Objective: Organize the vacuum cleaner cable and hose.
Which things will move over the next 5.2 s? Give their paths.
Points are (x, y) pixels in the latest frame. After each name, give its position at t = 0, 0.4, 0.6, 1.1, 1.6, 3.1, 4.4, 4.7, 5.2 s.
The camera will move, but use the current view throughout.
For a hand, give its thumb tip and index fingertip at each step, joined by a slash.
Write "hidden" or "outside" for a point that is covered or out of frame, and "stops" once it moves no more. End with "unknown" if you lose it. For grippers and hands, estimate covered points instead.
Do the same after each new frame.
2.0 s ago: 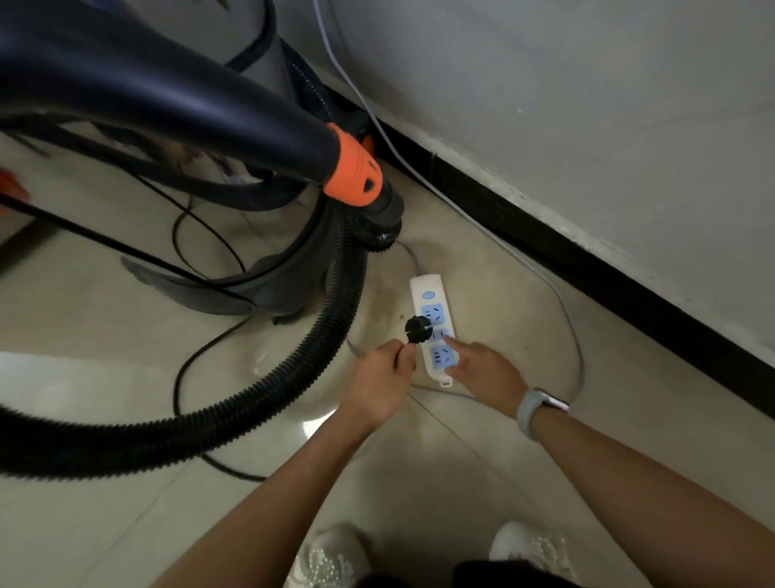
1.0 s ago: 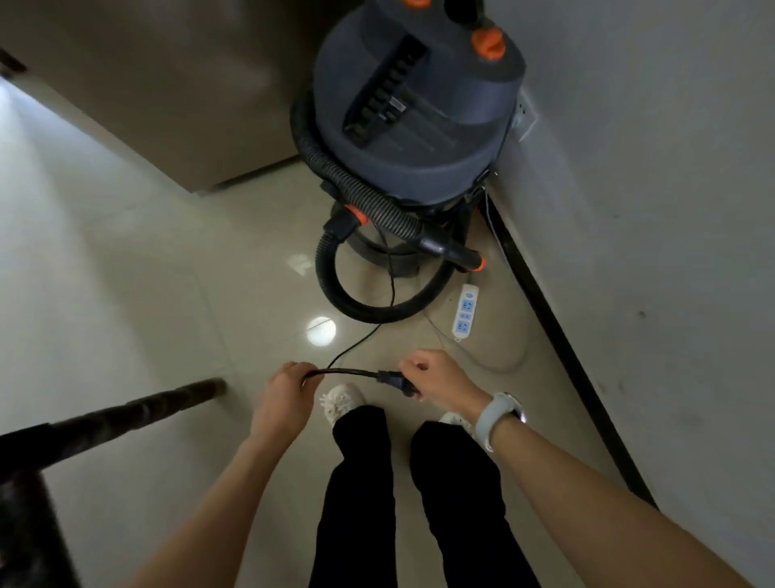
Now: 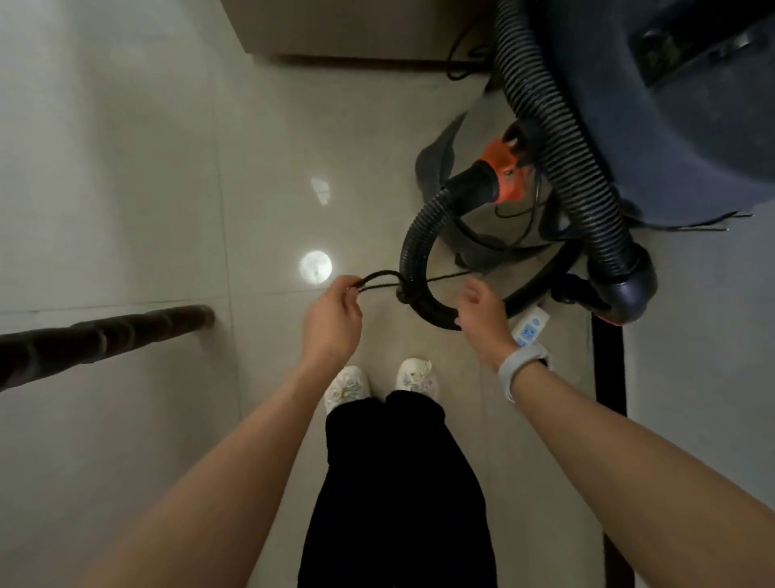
black power cord with plug: (380, 274) (367, 246) (354, 242) (389, 247) (438, 262) hidden hidden outside outside
left hand: (344, 285)/(357, 279) (321, 257)/(328, 244) (327, 256)/(334, 243) (376, 244)/(390, 245) (395, 252)/(396, 236) unknown
right hand: (458, 292)/(462, 274) (421, 271)/(421, 248) (408, 274)/(409, 255) (406, 288)/(414, 240) (433, 273)/(435, 266) unknown

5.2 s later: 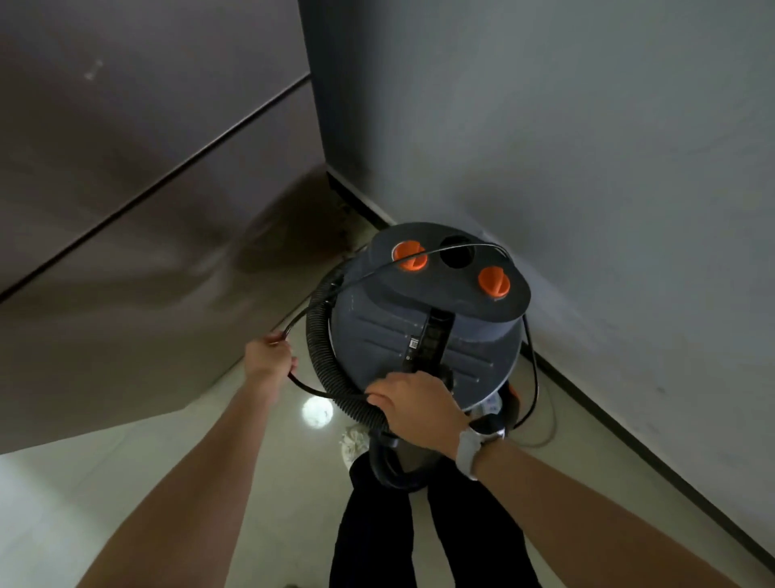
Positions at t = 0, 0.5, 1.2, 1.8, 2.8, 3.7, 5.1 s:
black power cord with plug: (309, 389) (377, 327) (344, 379) (411, 419) hidden hidden hidden
gray vacuum cleaner with orange knobs and black hose: (424, 327) (424, 327) (424, 327) (424, 327) (427, 329) (391, 420) outside
left hand: (279, 347)/(287, 341) (314, 280)/(323, 276) (307, 351)/(315, 361) (355, 395)/(355, 387) (449, 358)/(433, 360) (413, 458)/(397, 464) outside
right hand: (372, 385)/(364, 383) (430, 341)/(420, 333) (399, 436)/(393, 423) (476, 418)/(478, 411) (467, 453)/(468, 413) (434, 458)/(477, 395) outside

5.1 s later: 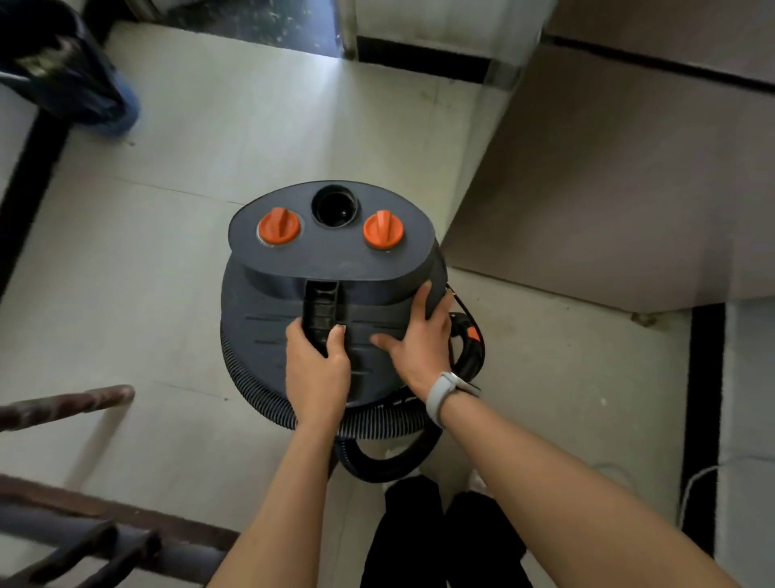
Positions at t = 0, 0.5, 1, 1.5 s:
gray vacuum cleaner with orange knobs and black hose: (335, 303) (308, 194) (314, 94) (359, 5)
left hand: (333, 323)/(309, 315) (296, 193)/(268, 166) (293, 61)/(277, 36) outside
right hand: (371, 330)/(427, 278) (336, 219)/(394, 178) (331, 114)/(396, 97) (380, 12)/outside

